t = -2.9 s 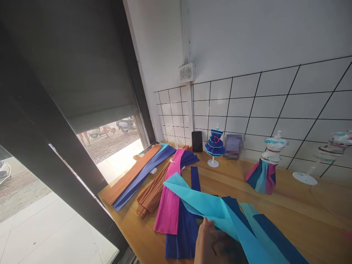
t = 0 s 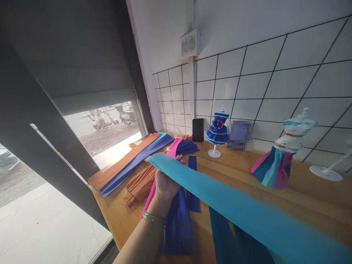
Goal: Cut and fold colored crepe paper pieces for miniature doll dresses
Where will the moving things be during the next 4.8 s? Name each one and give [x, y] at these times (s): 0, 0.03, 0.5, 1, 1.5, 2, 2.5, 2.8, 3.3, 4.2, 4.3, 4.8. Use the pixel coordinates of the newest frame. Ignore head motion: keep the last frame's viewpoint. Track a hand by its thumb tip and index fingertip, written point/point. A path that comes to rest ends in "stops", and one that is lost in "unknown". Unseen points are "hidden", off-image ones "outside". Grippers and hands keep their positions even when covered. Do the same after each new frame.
long turquoise crepe paper sheet: [234, 205] [237, 207] [246, 239] [255, 254] [226, 236] [220, 224] [231, 229] [230, 234] [226, 233] [223, 227] stops
left hand: [172, 162]/[176, 158] [171, 161]/[175, 157] [167, 164]/[168, 157] [234, 228]/[229, 228] outside outside [229, 239]/[224, 245] [219, 224]/[211, 228] [211, 219]/[202, 222] [209, 218]/[201, 219] stops

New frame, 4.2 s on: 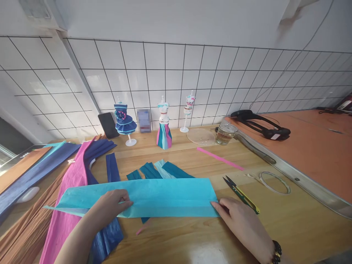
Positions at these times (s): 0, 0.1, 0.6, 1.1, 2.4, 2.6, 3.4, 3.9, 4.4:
long turquoise crepe paper sheet: [140, 198] [140, 198] [138, 200] [140, 201] [143, 201] [142, 201] [142, 200] [146, 201] [150, 203]
left hand: [131, 201]/[125, 207] [131, 200]/[125, 207] [130, 201]/[123, 207] [130, 203]/[123, 207] [129, 204]/[126, 207] [129, 203]/[126, 207] [131, 203]/[126, 205] [125, 201]/[124, 200] unknown
right hand: [214, 202]/[225, 218] [215, 202]/[225, 218] [214, 203]/[223, 218] [214, 204]/[222, 217] [161, 258]/[154, 225] [173, 256]/[163, 226] [219, 257]/[207, 224] stops

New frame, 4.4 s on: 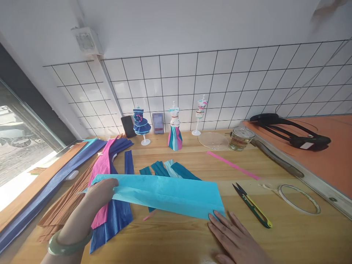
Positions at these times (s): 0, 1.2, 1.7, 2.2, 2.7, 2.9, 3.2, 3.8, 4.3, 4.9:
long turquoise crepe paper sheet: [155, 193] [149, 186] [142, 152] [99, 174] [93, 186] [107, 180] stops
short dark teal crepe paper strip: [185, 172] [185, 172] [185, 172] [185, 172] [185, 172] [185, 172] [185, 172] [184, 170] [192, 170] [187, 175]
short light aqua crepe paper strip: [172, 170] [172, 170] [172, 170] [172, 170] [172, 170] [172, 170] [172, 170] [172, 170] [172, 170] [183, 183]
right hand: [216, 254]/[206, 223] [217, 250]/[210, 219] [217, 247]/[212, 219] [216, 246]/[214, 220] [215, 245]/[213, 220] [215, 242]/[213, 220] [217, 212]/[210, 210] [203, 184]/[197, 187] [199, 177]/[197, 175] [198, 183]/[192, 182]

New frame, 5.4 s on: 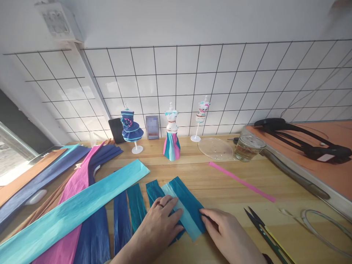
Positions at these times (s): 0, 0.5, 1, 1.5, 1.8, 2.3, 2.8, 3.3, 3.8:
left hand: [183, 228]/[184, 213] [183, 226]/[186, 209] [184, 226]/[187, 210] [179, 225]/[188, 208] [178, 225]/[188, 208] [178, 225]/[188, 209] [177, 224]/[189, 209] [177, 226]/[189, 206] [184, 231]/[188, 206]
right hand: [205, 216]/[196, 212] [204, 216]/[196, 212] [204, 214]/[196, 209] [206, 212]/[198, 206] [206, 209]/[199, 204] [206, 209]/[199, 204] [205, 211]/[198, 207] [205, 217]/[196, 210] [200, 229]/[194, 229]

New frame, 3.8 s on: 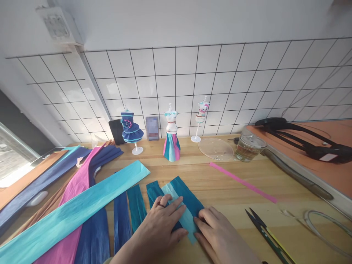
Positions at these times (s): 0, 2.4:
short light aqua crepe paper strip: [185, 217] [186, 209]
left hand: [184, 232]/[188, 208] [180, 226]/[180, 192]

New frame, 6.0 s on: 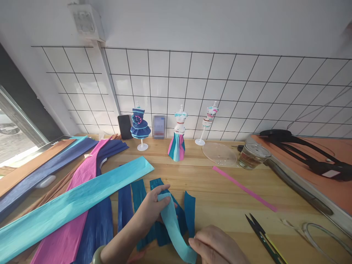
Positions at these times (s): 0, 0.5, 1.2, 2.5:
short dark teal crepe paper strip: [190, 213] [190, 213] [196, 226] [188, 236]
short light aqua crepe paper strip: [173, 229] [170, 230] [173, 236] [172, 239]
left hand: [173, 195]/[169, 185] [173, 196]/[167, 182] [178, 200]/[177, 199] [176, 197]/[176, 209]

